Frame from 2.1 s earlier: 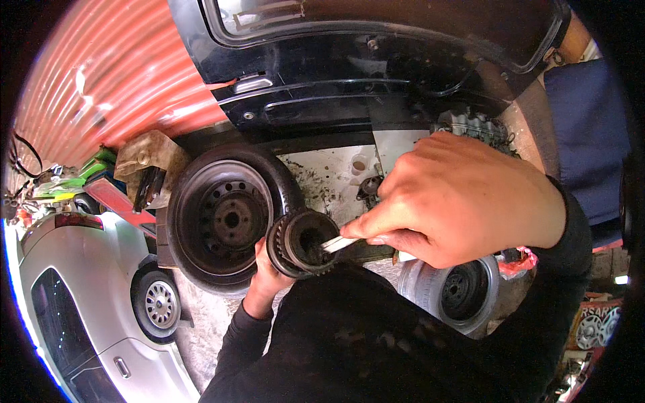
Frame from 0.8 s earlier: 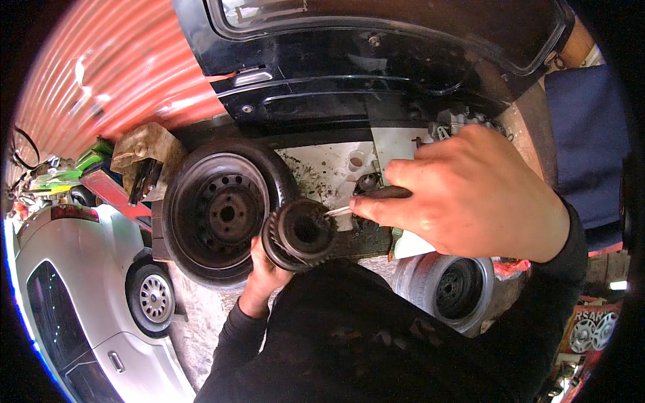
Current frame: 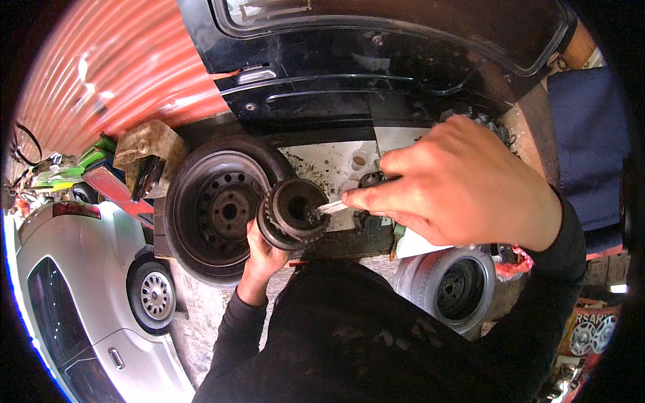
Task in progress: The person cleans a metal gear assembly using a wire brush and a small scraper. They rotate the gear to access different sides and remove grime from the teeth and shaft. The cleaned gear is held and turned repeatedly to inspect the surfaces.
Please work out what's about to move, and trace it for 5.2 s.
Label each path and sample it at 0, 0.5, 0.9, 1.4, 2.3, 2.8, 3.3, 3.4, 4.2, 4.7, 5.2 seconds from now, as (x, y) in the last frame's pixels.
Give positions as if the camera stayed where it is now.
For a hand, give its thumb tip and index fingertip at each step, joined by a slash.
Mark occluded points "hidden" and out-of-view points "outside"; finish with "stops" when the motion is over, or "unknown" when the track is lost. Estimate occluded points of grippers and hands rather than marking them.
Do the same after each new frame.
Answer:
metal gear assembly: (294, 214) (277, 206) (271, 208) (313, 229) (297, 210) (291, 218) (291, 220) (283, 218) (283, 187) (295, 202) (296, 210)
small wire brush: (339, 206) (316, 183) (321, 183) (324, 189) (307, 184) (304, 231) (304, 220) (310, 237) (323, 188) (308, 181) (293, 204)
left hand: (289, 228)/(284, 210) (265, 222)/(244, 194) (270, 221)/(241, 196) (312, 250)/(316, 229) (290, 230)/(292, 203) (316, 232)/(306, 203) (305, 225)/(298, 203) (297, 216)/(291, 198) (281, 188)/(268, 171) (315, 214)/(304, 185) (317, 226)/(318, 201)
right hand: (390, 206)/(358, 203) (366, 182)/(335, 177) (367, 188)/(334, 179) (378, 194)/(341, 181) (364, 185)/(324, 174) (367, 232)/(319, 223) (372, 231)/(316, 220) (374, 235)/(324, 230) (380, 202)/(342, 186) (352, 202)/(314, 179) (335, 223)/(303, 203)

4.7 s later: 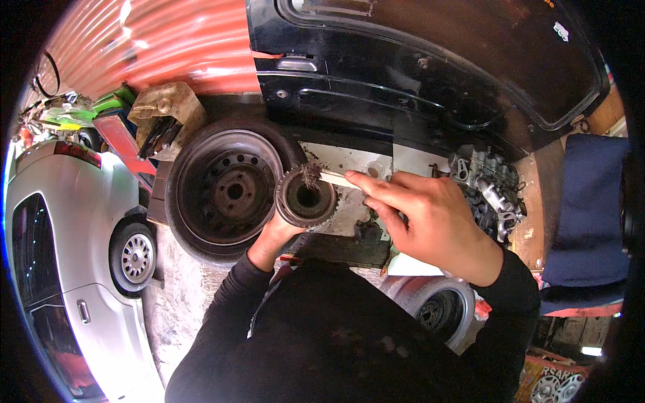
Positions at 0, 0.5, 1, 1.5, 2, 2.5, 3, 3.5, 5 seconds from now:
metal gear assembly: (306, 197) (306, 205) (316, 213) (306, 204) (304, 204) (294, 193) (298, 196) (295, 188) (316, 205)
small wire brush: (341, 179) (320, 198) (312, 221) (342, 185) (328, 211) (358, 200) (339, 176) (344, 181) (308, 195)
left hand: (324, 213)/(319, 183) (324, 226)/(330, 201) (332, 239)/(338, 211) (326, 222)/(320, 188) (323, 224)/(319, 187) (313, 209)/(310, 184) (312, 208)/(304, 177) (306, 199)/(300, 179) (337, 221)/(341, 201)
right hand: (377, 209)/(348, 178) (357, 225)/(331, 199) (362, 235)/(330, 215) (379, 205)/(350, 184) (372, 217)/(342, 201) (382, 205)/(360, 193) (382, 190)/(347, 172) (395, 198)/(356, 179) (358, 212)/(327, 190)

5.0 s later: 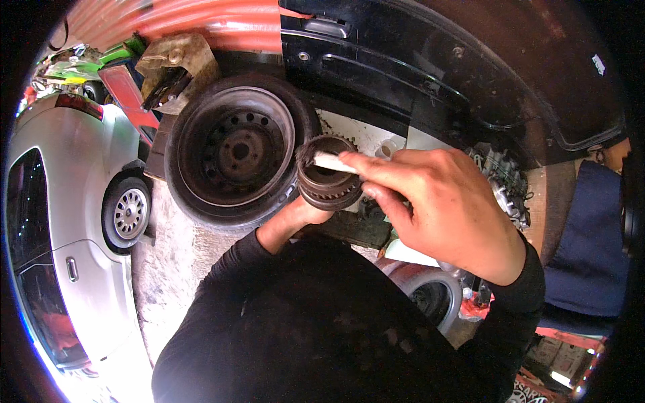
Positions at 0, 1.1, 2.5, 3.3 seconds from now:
metal gear assembly: (330, 174) (339, 216) (325, 198) (331, 195)
small wire brush: (335, 162) (372, 222) (377, 199) (386, 166)
left hand: (350, 195)/(357, 175) (339, 225)/(363, 205) (325, 215)/(328, 189) (324, 200)/(327, 173)
right hand: (386, 190)/(357, 160) (412, 228)/(387, 206) (425, 220)/(394, 202) (420, 190)/(397, 158)

